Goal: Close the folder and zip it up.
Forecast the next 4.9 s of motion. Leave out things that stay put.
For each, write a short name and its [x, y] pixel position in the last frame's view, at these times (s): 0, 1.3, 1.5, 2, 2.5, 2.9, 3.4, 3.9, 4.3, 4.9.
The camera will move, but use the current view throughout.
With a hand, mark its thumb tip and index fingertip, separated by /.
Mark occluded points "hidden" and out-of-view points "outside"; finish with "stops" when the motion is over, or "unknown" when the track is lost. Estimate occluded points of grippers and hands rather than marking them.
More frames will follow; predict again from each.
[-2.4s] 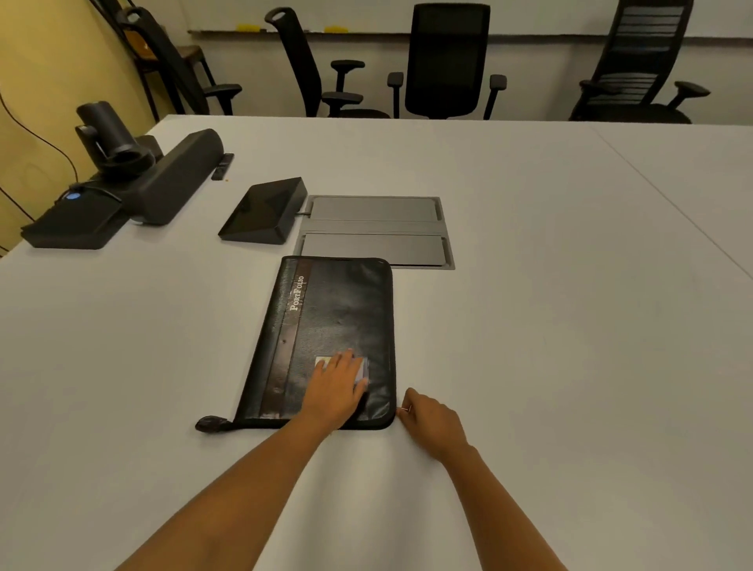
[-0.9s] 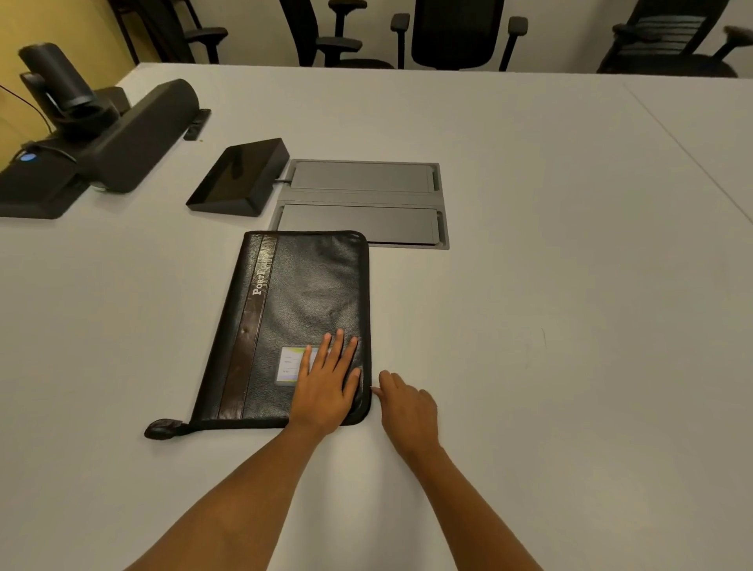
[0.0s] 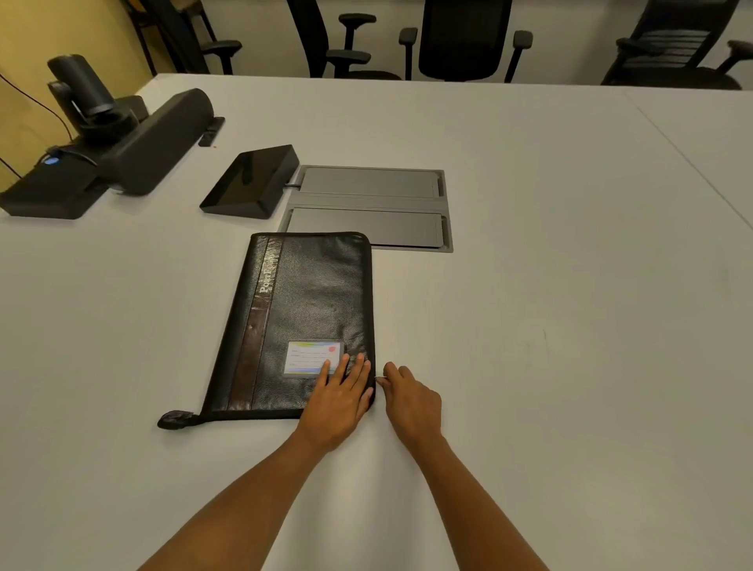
black leather portfolio folder: [300, 320] [300, 320] [300, 320] [300, 320] [297, 321] [297, 323] [298, 325] [297, 327] [296, 332] [295, 337]
left hand: [366, 377]/[362, 383] [373, 372]/[366, 373] [373, 335]/[370, 321] [371, 326]/[362, 295] [380, 333]/[362, 296] [376, 345]/[366, 305] [377, 349]/[367, 307] [370, 329]/[367, 308] [370, 288]/[352, 260] [375, 293]/[353, 261]
right hand: [382, 375]/[390, 381] [385, 372]/[393, 378] [381, 370]/[383, 369] [386, 355]/[386, 357] [387, 326]/[387, 330] [384, 310]/[383, 314] [388, 323]/[387, 327] [382, 295]/[384, 298] [382, 295]/[384, 299] [382, 252]/[384, 252]

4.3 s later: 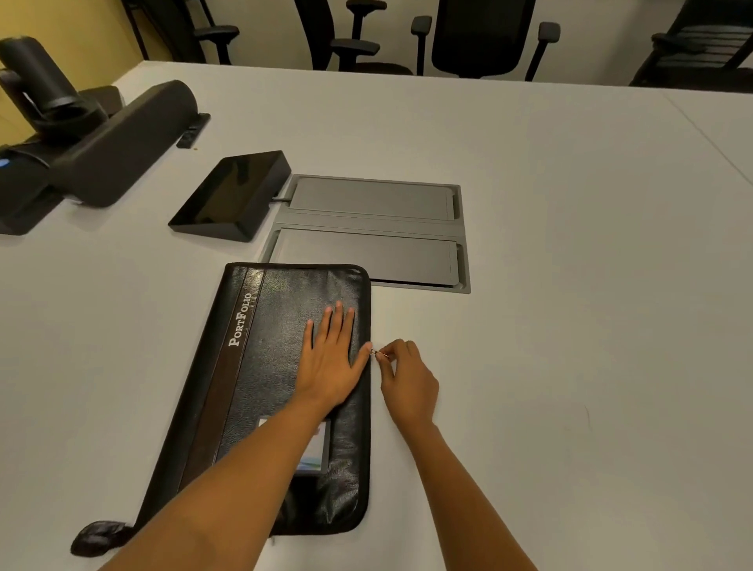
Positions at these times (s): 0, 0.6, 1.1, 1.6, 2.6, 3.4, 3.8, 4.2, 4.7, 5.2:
left hand: [367, 342]/[346, 304] [373, 350]/[346, 306] [374, 292]/[362, 258] [377, 281]/[369, 271] [363, 267]/[359, 272] [361, 256]/[359, 260] [369, 256]/[367, 256] [365, 263]/[360, 263] [371, 262]/[364, 265] [374, 259]/[365, 266]
right hand: [382, 351]/[384, 355] [384, 292]/[386, 291] [382, 302]/[384, 302] [386, 282]/[381, 276] [364, 282]/[372, 291] [371, 265]/[365, 260] [368, 270]/[362, 253] [374, 275]/[368, 272] [380, 279]/[376, 277] [385, 298]/[381, 297]

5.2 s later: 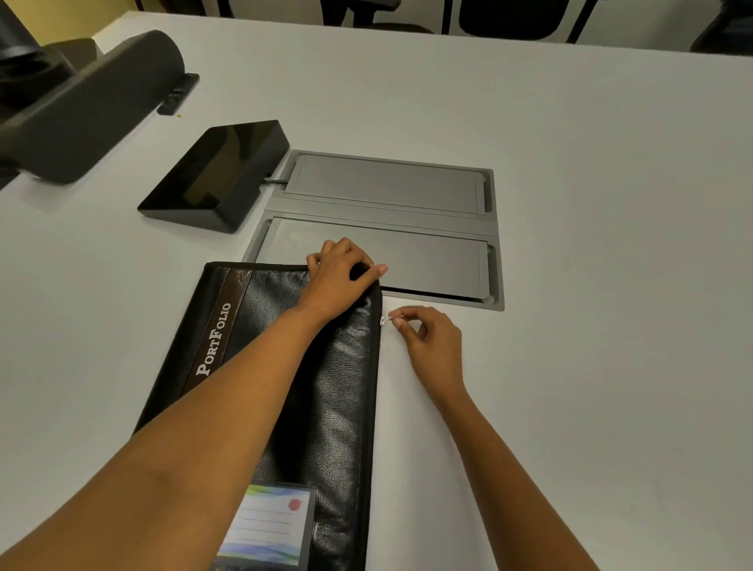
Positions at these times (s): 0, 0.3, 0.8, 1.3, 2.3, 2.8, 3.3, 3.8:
black leather portfolio folder: [265, 416] [266, 417] [266, 417] [274, 418] [275, 418] [267, 419] [243, 451] [196, 501]
left hand: [384, 265]/[373, 271] [384, 275]/[381, 277] [385, 275]/[368, 263] [283, 249]/[281, 253] [211, 253]/[201, 248] [211, 326]/[212, 295] [153, 493]/[161, 415] outside/[106, 559]
right hand: [396, 316]/[391, 314] [389, 274]/[381, 266] [397, 279]/[397, 270] [374, 285]/[383, 287] [369, 282]/[381, 280] [372, 331]/[373, 305] [324, 481]/[367, 432] outside

